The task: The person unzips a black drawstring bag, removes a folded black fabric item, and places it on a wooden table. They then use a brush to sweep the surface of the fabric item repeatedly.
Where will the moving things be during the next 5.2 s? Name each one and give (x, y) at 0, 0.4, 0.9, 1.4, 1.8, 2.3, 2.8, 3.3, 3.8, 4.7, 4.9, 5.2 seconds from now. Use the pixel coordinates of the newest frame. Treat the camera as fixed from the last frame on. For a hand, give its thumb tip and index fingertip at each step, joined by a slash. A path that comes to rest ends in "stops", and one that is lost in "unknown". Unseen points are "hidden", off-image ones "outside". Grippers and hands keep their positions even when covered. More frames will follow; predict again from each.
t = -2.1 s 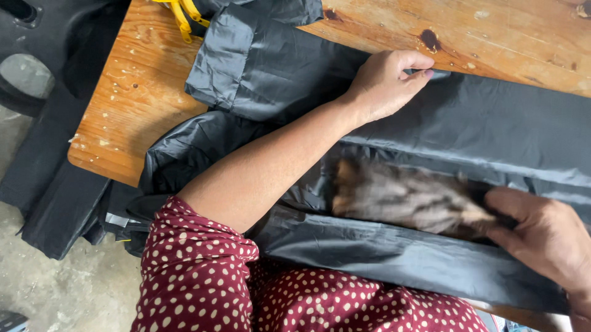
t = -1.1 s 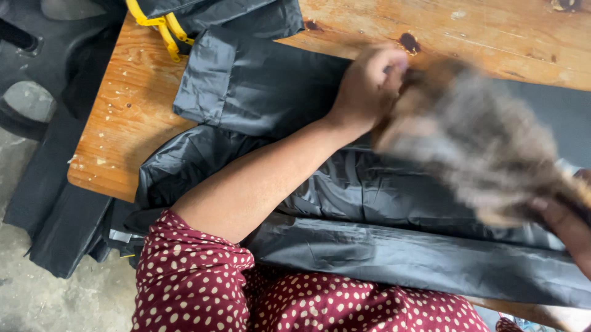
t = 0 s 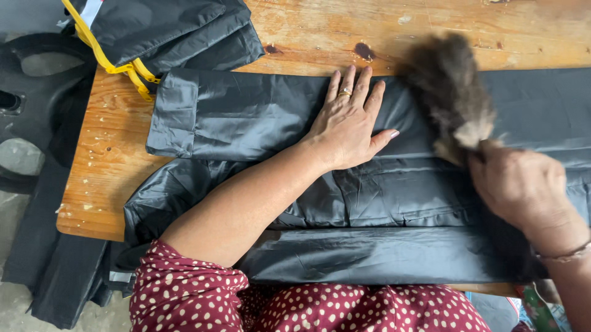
feather duster: (462, 118) (462, 116) (525, 103) (414, 121) (520, 102) (416, 118) (495, 98) (427, 105) (434, 98) (400, 111) (425, 98) (437, 97)
left hand: (396, 131)/(381, 83) (396, 131)/(381, 83) (395, 131)/(382, 82) (387, 134)/(370, 104) (396, 129)/(380, 81) (391, 132)/(374, 96) (397, 130)/(381, 81) (396, 130)/(379, 84) (394, 131)/(379, 84) (389, 136)/(373, 96) (393, 132)/(378, 86) (402, 123)/(378, 76)
right hand: (471, 158)/(491, 162) (467, 154)/(486, 160) (520, 137)/(534, 152) (425, 161)/(445, 168) (512, 138)/(529, 154) (430, 157)/(450, 164) (489, 134)/(504, 144) (438, 146)/(458, 149) (444, 139)/(465, 145) (414, 151)/(436, 155) (436, 135)/(457, 141) (442, 136)/(463, 142)

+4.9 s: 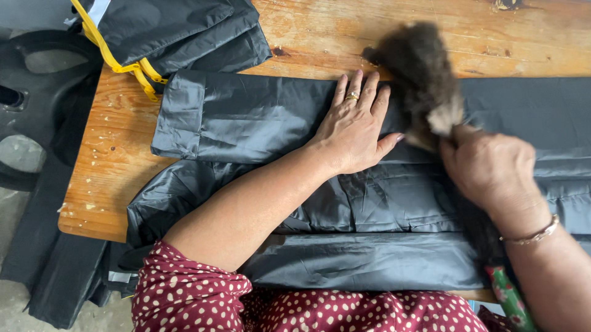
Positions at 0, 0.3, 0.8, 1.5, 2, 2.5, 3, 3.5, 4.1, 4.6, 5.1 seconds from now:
feather duster: (432, 103) (444, 102) (461, 94) (458, 96) (429, 104) (410, 120) (454, 98) (441, 102) (417, 115) (423, 116) (466, 95)
left hand: (399, 137)/(385, 90) (409, 128)/(385, 80) (409, 125)/(384, 68) (408, 128)/(385, 75) stops
right hand: (443, 141)/(463, 147) (448, 142)/(469, 148) (461, 132)/(481, 143) (461, 126)/(486, 123) (446, 134)/(461, 139) (426, 153)/(436, 154) (460, 132)/(479, 136) (456, 135)/(473, 138) (437, 146)/(452, 150) (439, 149)/(455, 148) (473, 127)/(492, 133)

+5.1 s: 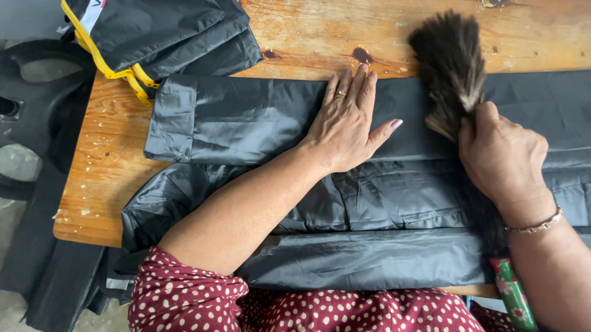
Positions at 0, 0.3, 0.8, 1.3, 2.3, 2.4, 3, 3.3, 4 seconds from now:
feather duster: (456, 92) (405, 120) (463, 92) (435, 100) (474, 91) (466, 93) (455, 97) (406, 123) (392, 130)
left hand: (397, 124)/(372, 73) (398, 122)/(372, 73) (397, 124)/(373, 74) (397, 124)/(372, 76) (396, 126)/(374, 79) (396, 126)/(374, 80) (397, 127)/(374, 80) (396, 126)/(373, 80) (398, 114)/(375, 57)
right hand: (464, 123)/(483, 128) (423, 150)/(437, 149) (470, 124)/(488, 127) (449, 133)/(467, 134) (480, 121)/(499, 126) (472, 125)/(491, 128) (465, 131)/(484, 134) (422, 153)/(435, 146) (409, 158)/(422, 159)

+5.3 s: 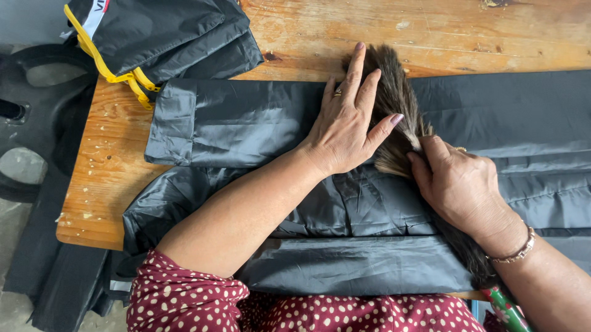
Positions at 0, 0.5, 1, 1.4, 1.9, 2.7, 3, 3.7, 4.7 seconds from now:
feather duster: (401, 124) (408, 117) (421, 110) (387, 135) (429, 107) (408, 116) (424, 112) (412, 122) (498, 125)
right hand: (416, 154)/(431, 154) (424, 148)/(442, 150) (435, 141)/(455, 147) (403, 165)/(415, 163) (443, 139)/(462, 142) (425, 147)/(443, 147) (439, 143)/(458, 143) (429, 160)/(442, 155) (504, 161)/(523, 166)

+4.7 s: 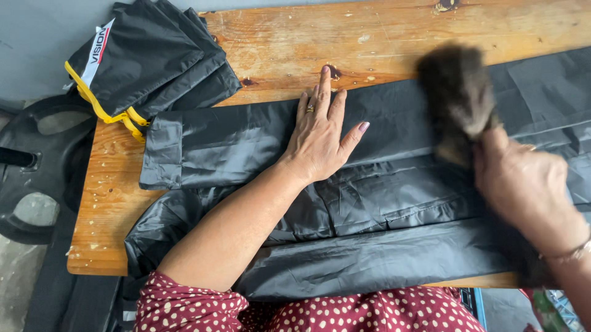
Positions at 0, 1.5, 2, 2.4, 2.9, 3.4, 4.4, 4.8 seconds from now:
feather duster: (465, 118) (433, 143) (460, 127) (395, 161) (451, 135) (449, 128) (405, 156) (456, 133)
long black fabric garment: (362, 187) (363, 201) (346, 199) (346, 199) (346, 199) (357, 179) (358, 209) (358, 209)
left hand: (365, 125)/(345, 89) (360, 156)/(333, 115) (311, 166)/(288, 122) (311, 163)/(292, 120) (312, 163)/(292, 121) (323, 143)/(305, 102) (360, 131)/(346, 88) (349, 131)/(334, 93)
right hand: (477, 151)/(495, 153) (448, 180)/(461, 178) (478, 163)/(481, 165) (429, 195)/(429, 193) (472, 165)/(478, 159) (462, 167)/(473, 167) (430, 194)/(438, 191) (470, 175)/(481, 175)

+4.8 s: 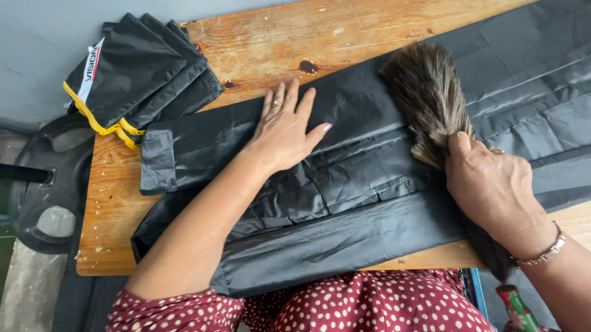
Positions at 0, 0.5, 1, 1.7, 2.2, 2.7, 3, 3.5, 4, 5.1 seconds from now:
feather duster: (436, 114) (338, 156) (380, 121) (357, 118) (308, 175) (307, 165) (330, 166) (330, 142) (403, 120) (411, 113)
left hand: (327, 122)/(311, 87) (273, 120)/(260, 87) (264, 123)/(254, 89) (261, 123)/(251, 88) (259, 121)/(247, 88) (264, 122)/(250, 89) (268, 124)/(254, 92) (269, 125)/(256, 93) (273, 126)/(257, 96) (281, 128)/(262, 101)
right hand: (454, 155)/(465, 155) (371, 190)/(374, 178) (399, 160)/(405, 152) (383, 152)/(387, 151) (347, 203)/(344, 201) (348, 196)/(341, 191) (364, 200)/(365, 194) (364, 174)/(367, 173) (420, 154)/(434, 152) (429, 152)/(440, 151)

